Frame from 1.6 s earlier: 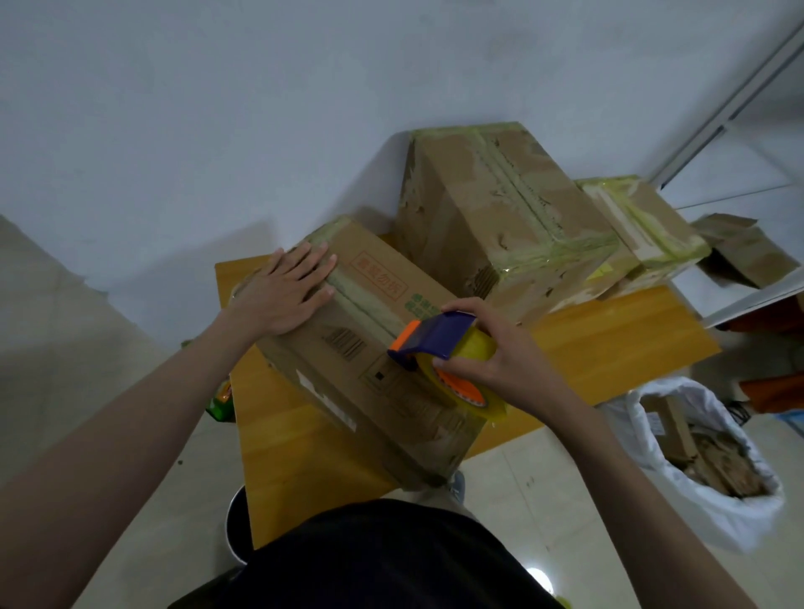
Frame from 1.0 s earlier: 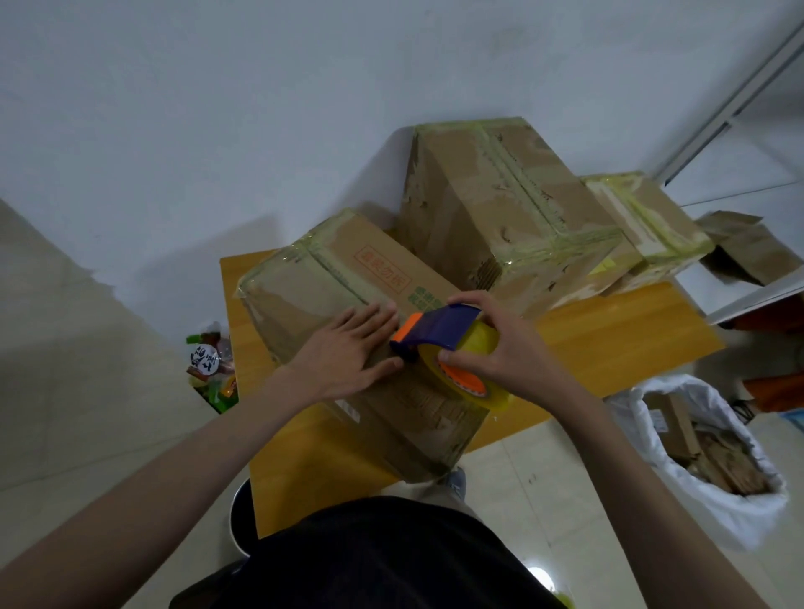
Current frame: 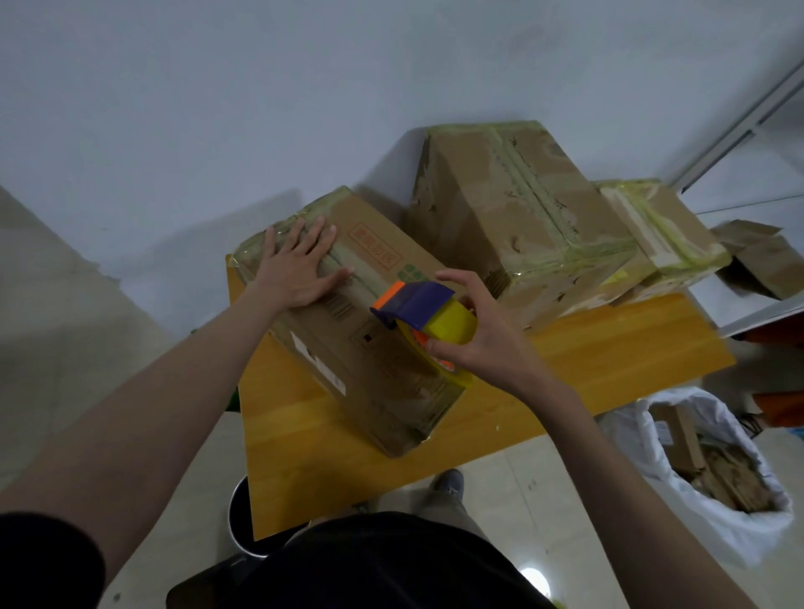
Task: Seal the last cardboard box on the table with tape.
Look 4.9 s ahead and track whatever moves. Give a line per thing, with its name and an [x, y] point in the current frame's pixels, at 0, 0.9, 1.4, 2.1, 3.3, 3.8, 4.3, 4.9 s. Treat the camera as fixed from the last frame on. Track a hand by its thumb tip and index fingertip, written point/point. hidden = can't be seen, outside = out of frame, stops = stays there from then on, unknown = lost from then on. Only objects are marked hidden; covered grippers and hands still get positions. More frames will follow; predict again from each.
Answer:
long cardboard box with red and green print: [354, 316] [360, 310] [363, 317] [356, 307] [356, 301] [357, 296] [357, 289] [367, 319]
blue and orange tape dispenser with yellow tape roll: [430, 324] [545, 383] [536, 387] [515, 386] [520, 409] [530, 424] [562, 404] [498, 342]
left hand: [353, 265]/[332, 225] [353, 260]/[339, 222] [410, 359]/[404, 307] [442, 391]/[445, 330] [435, 384]/[442, 331] [452, 372]/[444, 327] [464, 355]/[453, 307] [413, 410]/[433, 367]
right hand: [425, 340]/[438, 276] [535, 396]/[554, 334] [518, 397]/[538, 334] [496, 392]/[518, 329] [496, 410]/[495, 371] [498, 417]/[504, 385] [543, 386]/[551, 354] [500, 329]/[511, 294]

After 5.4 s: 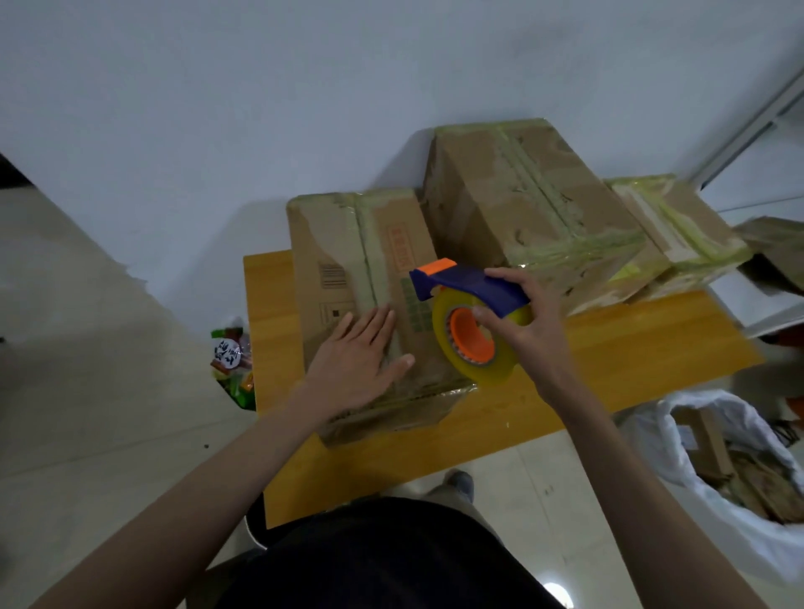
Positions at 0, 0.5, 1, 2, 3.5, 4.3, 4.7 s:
long cardboard box with red and green print: [372, 309] [370, 311] [366, 310] [373, 382] [375, 403] stops
blue and orange tape dispenser with yellow tape roll: [472, 316] [490, 315] [493, 314] [466, 268] [456, 285] [444, 266] [412, 228]
left hand: [410, 354]/[391, 308] [377, 252]/[356, 219] [349, 208]/[346, 196] [386, 258]/[381, 236] [398, 240]/[400, 250] [357, 247]/[340, 230] [308, 238]/[281, 229]
right hand: [473, 309]/[487, 275] [496, 324]/[512, 283] [501, 323]/[519, 283] [471, 286]/[491, 244] [471, 309]/[470, 273] [462, 286]/[474, 223] [425, 244]/[425, 191]

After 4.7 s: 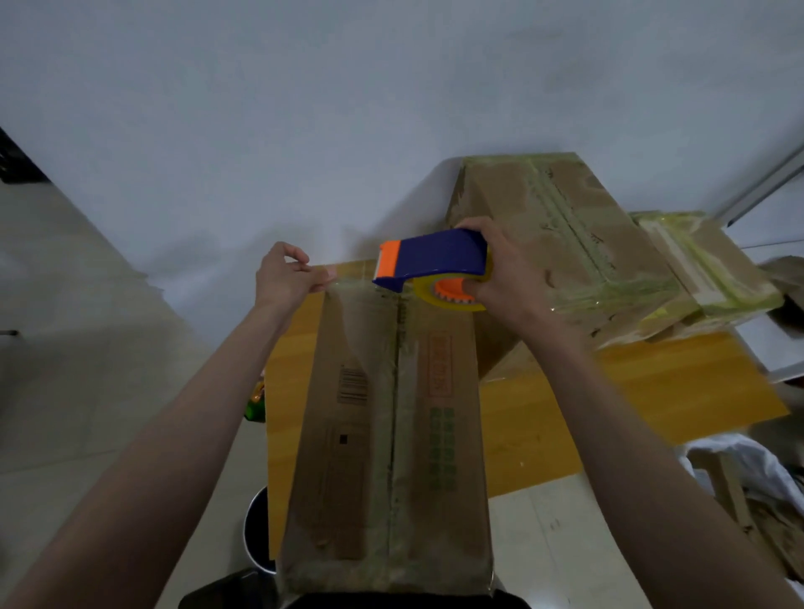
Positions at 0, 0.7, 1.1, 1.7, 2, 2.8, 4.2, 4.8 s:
long cardboard box with red and green print: [392, 439] [392, 439] [392, 439] [387, 440] [377, 433] [329, 440] [311, 413] [311, 415]
blue and orange tape dispenser with yellow tape roll: [442, 269] [414, 266] [414, 267] [426, 268] [422, 265] [456, 300] [515, 346] [570, 389]
left hand: [334, 269]/[306, 258] [325, 272]/[299, 264] [327, 270]/[307, 270] [379, 305]/[347, 268] [381, 299]/[348, 264] [398, 317]/[396, 267] [445, 349]/[453, 305] [444, 349]/[456, 305]
right hand: [455, 286]/[457, 232] [422, 277]/[429, 230] [421, 279]/[426, 231] [437, 287]/[458, 248] [435, 280]/[452, 255] [458, 323]/[487, 298] [517, 366]/[553, 328] [571, 412]/[612, 371]

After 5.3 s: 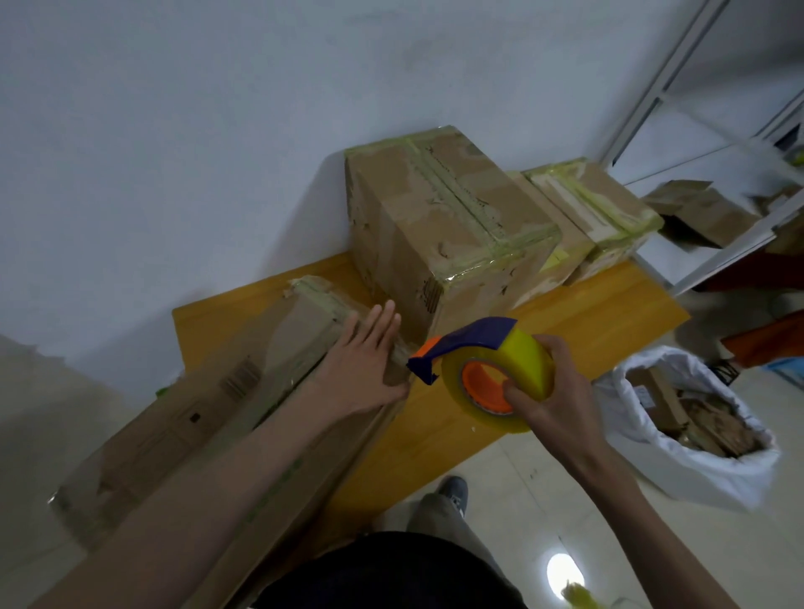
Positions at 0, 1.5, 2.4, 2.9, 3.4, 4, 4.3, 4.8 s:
long cardboard box with red and green print: [241, 442] [243, 436] [242, 431] [242, 427] [242, 425] [243, 426] [244, 430] [249, 434]
blue and orange tape dispenser with yellow tape roll: [487, 369] [494, 379] [503, 391] [498, 388] [505, 394] [504, 378] [494, 375] [469, 372]
left hand: [414, 379]/[395, 310] [420, 374]/[414, 328] [430, 361]/[415, 318] [414, 380]/[426, 368] [425, 361]/[424, 356] [412, 352]/[413, 349] [382, 336]/[382, 329] [383, 336]/[361, 311]
right hand: [500, 384]/[520, 346] [498, 390]/[495, 328] [498, 386]/[500, 333] [502, 390]/[505, 332] [504, 396]/[509, 338] [504, 381]/[515, 324] [494, 376]/[513, 320] [476, 387]/[491, 318]

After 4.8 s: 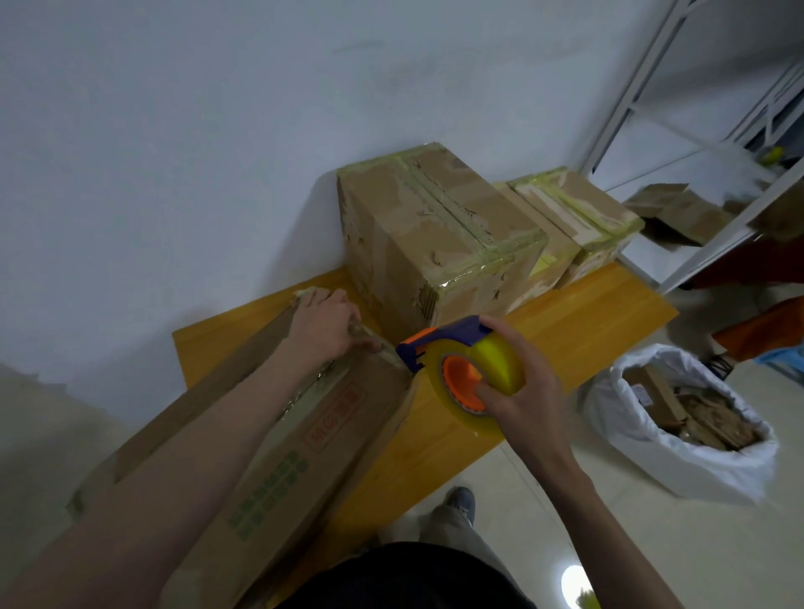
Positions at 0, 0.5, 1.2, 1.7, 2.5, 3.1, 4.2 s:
long cardboard box with red and green print: [256, 446] [260, 448] [259, 448] [260, 446] [255, 452] [241, 455] [310, 363]
blue and orange tape dispenser with yellow tape roll: [467, 369] [468, 377] [481, 386] [481, 381] [483, 366] [483, 374] [403, 348]
left hand: [383, 343]/[360, 321] [340, 319]/[323, 293] [320, 298]/[320, 292] [308, 290]/[309, 290] [382, 337]/[397, 344] [398, 340]/[335, 297] [347, 464]/[387, 427]
right hand: [474, 384]/[484, 317] [477, 393]/[486, 326] [492, 405]/[504, 330] [490, 397]/[506, 327] [492, 376]/[514, 313] [488, 382]/[513, 319] [412, 355]/[429, 297]

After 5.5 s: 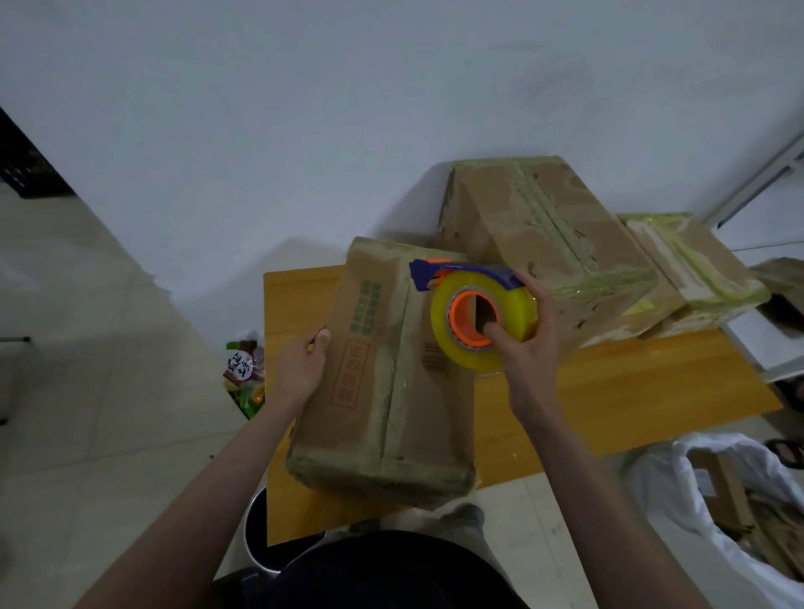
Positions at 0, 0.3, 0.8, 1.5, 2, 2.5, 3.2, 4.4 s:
long cardboard box with red and green print: [392, 372] [391, 379] [392, 382] [390, 413] stops
blue and orange tape dispenser with yellow tape roll: [477, 311] [468, 315] [477, 316] [462, 302] [434, 255] [432, 242] [413, 243] [411, 245]
left hand: [325, 326]/[328, 326] [324, 334]/[323, 317] [357, 278]/[377, 239] [339, 301]/[351, 265] [363, 234]/[368, 251] [352, 240]/[356, 237] [330, 256]/[326, 259] [327, 264]/[320, 243]
right hand: [486, 325]/[518, 274] [472, 323]/[503, 278] [482, 329]/[516, 299] [476, 309]/[503, 267] [453, 265]/[480, 215] [456, 249]/[462, 197] [446, 254]/[423, 204] [420, 248]/[439, 236]

